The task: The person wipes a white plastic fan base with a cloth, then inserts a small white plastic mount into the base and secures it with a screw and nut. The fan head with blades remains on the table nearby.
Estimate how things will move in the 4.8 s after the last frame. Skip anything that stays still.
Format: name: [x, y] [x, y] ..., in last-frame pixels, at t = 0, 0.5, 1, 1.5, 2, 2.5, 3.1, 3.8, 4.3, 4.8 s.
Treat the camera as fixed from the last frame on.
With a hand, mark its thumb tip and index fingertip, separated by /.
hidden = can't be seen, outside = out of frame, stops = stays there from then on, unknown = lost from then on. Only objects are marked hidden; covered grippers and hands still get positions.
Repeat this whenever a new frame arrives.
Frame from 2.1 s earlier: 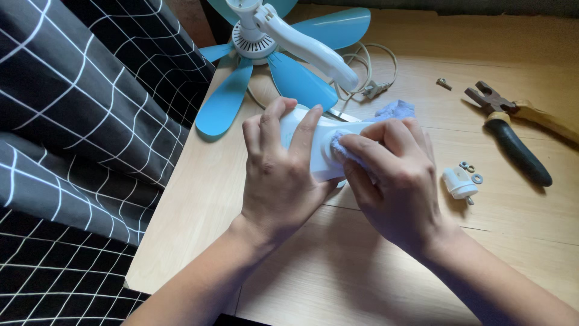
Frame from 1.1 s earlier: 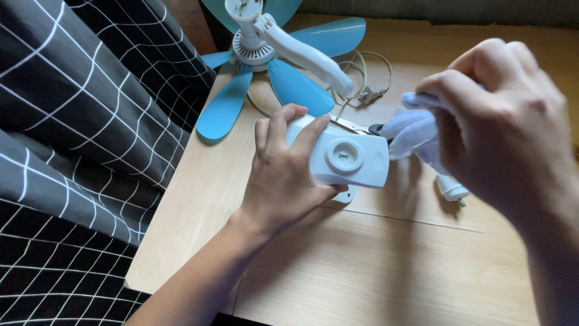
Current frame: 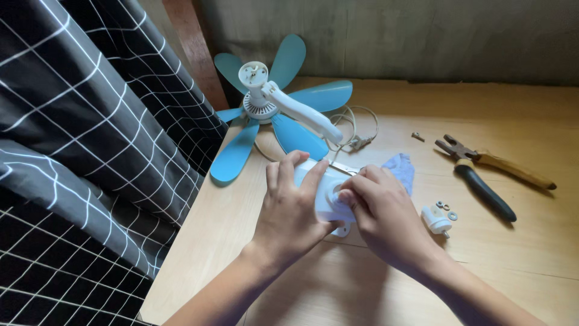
white plastic fan clip base: [329, 195] [330, 187] [331, 186] [337, 185] [331, 185] [323, 189] [320, 188] [322, 191] [338, 196] [329, 192]
light purple cloth: [398, 174] [403, 172] [403, 171] [365, 160] [352, 163] [373, 174] [380, 177] [367, 170] [375, 174] [364, 169]
left hand: [339, 221]/[324, 159] [338, 214]/[320, 156] [340, 218]/[326, 156] [339, 218]/[322, 155] [336, 210]/[317, 152] [338, 214]/[312, 160] [337, 215]/[312, 157] [350, 216]/[324, 158] [343, 225]/[324, 159] [345, 222]/[320, 160]
right hand: [343, 191]/[342, 191] [343, 198]/[340, 184] [355, 202]/[339, 190] [380, 162]/[368, 156] [358, 196]/[348, 182] [340, 222]/[327, 191] [340, 223]/[331, 195] [338, 209]/[327, 177] [403, 146]/[405, 148] [342, 194]/[338, 188]

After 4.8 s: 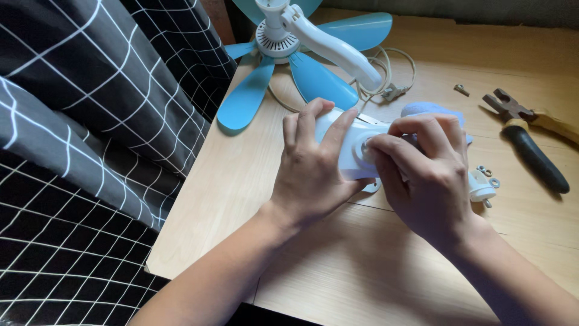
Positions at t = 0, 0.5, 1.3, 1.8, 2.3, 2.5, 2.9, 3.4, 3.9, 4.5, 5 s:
white plastic fan clip base: [358, 148] [361, 151] [346, 124] [348, 152] [317, 119] [324, 133] [335, 162] [370, 163] [362, 158] [356, 152] [376, 135]
light purple cloth: [432, 116] [409, 129] [444, 139] [430, 127] [423, 150] [412, 166] stops
left hand: [372, 183]/[352, 108] [370, 180]/[360, 110] [351, 138]/[320, 89] [334, 155]/[348, 122] [286, 111]/[326, 100] [285, 124]/[342, 110] [296, 148]/[354, 124] [320, 142]/[362, 133] [360, 205]/[357, 107] [364, 181]/[350, 138] [350, 184]/[329, 76]
right hand: [374, 151]/[371, 143] [400, 164]/[384, 151] [486, 102]/[485, 98] [420, 148]/[422, 150] [396, 155]/[395, 151] [402, 160]/[422, 110] [418, 164]/[423, 123] [403, 133]/[400, 145] [389, 153]/[397, 124] [356, 170]/[380, 137] [373, 175]/[411, 95]

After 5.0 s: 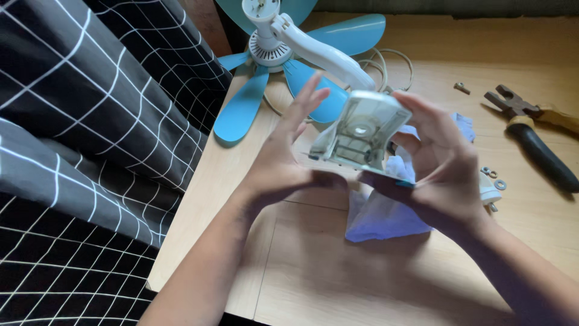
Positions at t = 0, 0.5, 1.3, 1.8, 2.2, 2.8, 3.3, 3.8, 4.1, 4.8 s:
white plastic fan clip base: [364, 139] [297, 119] [303, 133] [315, 119] [310, 121] [303, 126] [314, 134] [312, 138] [298, 130] [281, 134]
light purple cloth: [398, 192] [417, 193] [415, 138] [404, 152] [366, 184] [362, 178] [366, 190] [375, 192] [386, 185] [367, 179]
left hand: [341, 190]/[314, 81] [233, 105]/[282, 88] [277, 100]/[318, 113] [281, 119]/[323, 103] [263, 111]/[312, 97] [238, 103]/[309, 95] [259, 109]/[321, 111] [255, 110]/[320, 110] [239, 106]/[308, 103] [225, 109]/[302, 100]
right hand: [363, 180]/[397, 96] [373, 218]/[367, 186] [338, 173]/[315, 156] [323, 155]/[327, 129] [341, 160]/[328, 137] [338, 136]/[330, 121] [358, 164]/[329, 147] [358, 169]/[327, 160] [361, 153]/[339, 143] [345, 130]/[342, 119]

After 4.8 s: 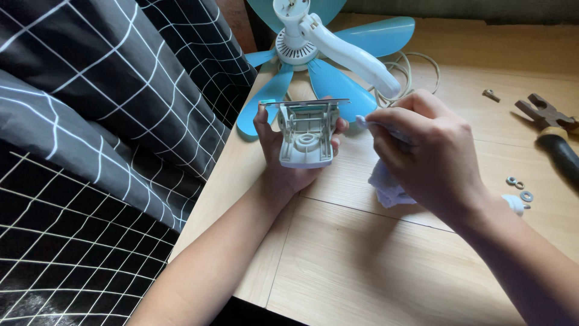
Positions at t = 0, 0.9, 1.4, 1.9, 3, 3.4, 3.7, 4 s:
white plastic fan clip base: [307, 130] [331, 133] [333, 128] [333, 133] [338, 134] [344, 132] [336, 130] [338, 135]
light purple cloth: [391, 179] [433, 170] [432, 166] [428, 166] [440, 173] [444, 174] [443, 171] [437, 169]
left hand: [255, 102]/[330, 99] [287, 108]/[332, 99] [295, 108]/[341, 107] [291, 109]/[330, 106] [298, 108]/[341, 104] [309, 114]/[343, 101] [293, 110]/[329, 97] [296, 109]/[337, 106]
right hand: [373, 130]/[370, 119] [337, 139]/[353, 149] [341, 156]/[332, 141] [352, 170]/[330, 148] [346, 152]/[357, 153] [346, 143]/[366, 145] [351, 157]/[348, 145] [351, 169]/[339, 163]

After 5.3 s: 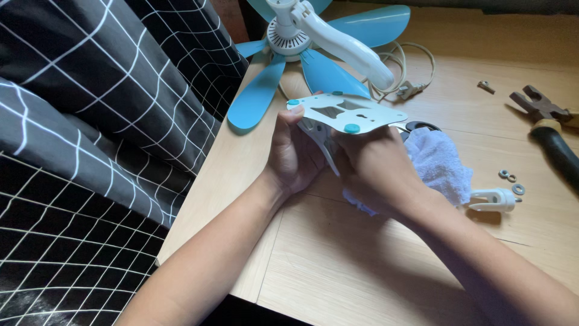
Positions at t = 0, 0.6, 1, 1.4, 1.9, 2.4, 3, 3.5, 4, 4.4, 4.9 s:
white plastic fan clip base: [337, 122] [337, 123] [321, 120] [327, 123] [326, 119] [333, 120] [330, 113] [304, 103] [322, 121] [324, 130] [329, 129]
light purple cloth: [432, 167] [436, 166] [420, 180] [436, 171] [390, 168] [425, 175] [416, 180] [388, 175] [390, 172] [404, 186] [419, 184]
left hand: [298, 101]/[337, 95] [296, 105]/[333, 95] [256, 98]/[327, 91] [272, 100]/[324, 90] [275, 94]/[329, 91] [301, 106]/[318, 89] [301, 105]/[317, 89] [247, 85]/[306, 81] [264, 90]/[341, 95] [269, 92]/[342, 98] [276, 93]/[352, 106]
right hand: [338, 153]/[334, 138] [346, 153]/[328, 135] [381, 138]/[366, 130] [351, 154]/[346, 146] [382, 107]/[381, 103] [350, 144]/[345, 129] [350, 140]/[339, 122] [372, 115]/[362, 114] [384, 104]/[386, 101] [367, 139]/[353, 112] [366, 153]/[356, 123]

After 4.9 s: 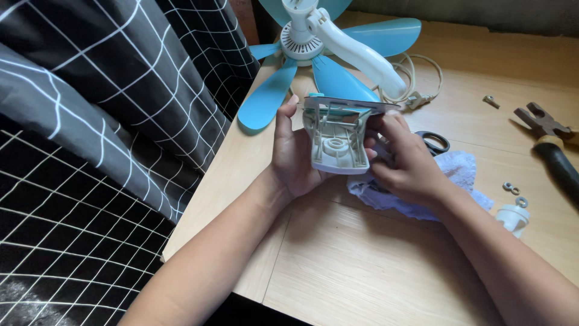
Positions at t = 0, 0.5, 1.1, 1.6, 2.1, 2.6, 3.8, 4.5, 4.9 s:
white plastic fan clip base: [339, 132] [335, 136] [329, 132] [334, 136] [342, 145] [335, 141] [317, 88] [339, 94] [311, 84]
light purple cloth: [425, 190] [419, 191] [401, 187] [392, 192] [414, 207] [405, 204] [379, 191] [367, 201] [376, 185]
left hand: [288, 94]/[363, 111] [285, 92]/[361, 108] [278, 96]/[347, 109] [284, 95]/[353, 108] [299, 97]/[364, 117] [292, 94]/[359, 112] [303, 105]/[274, 69] [330, 125]/[290, 81] [300, 105]/[267, 73]
right hand: [374, 158]/[365, 128] [365, 153]/[364, 130] [373, 143]/[375, 117] [372, 141]/[358, 127] [367, 166]/[369, 153] [373, 168]/[356, 142] [369, 129]/[361, 118] [349, 139]/[357, 122] [382, 116]/[382, 118]

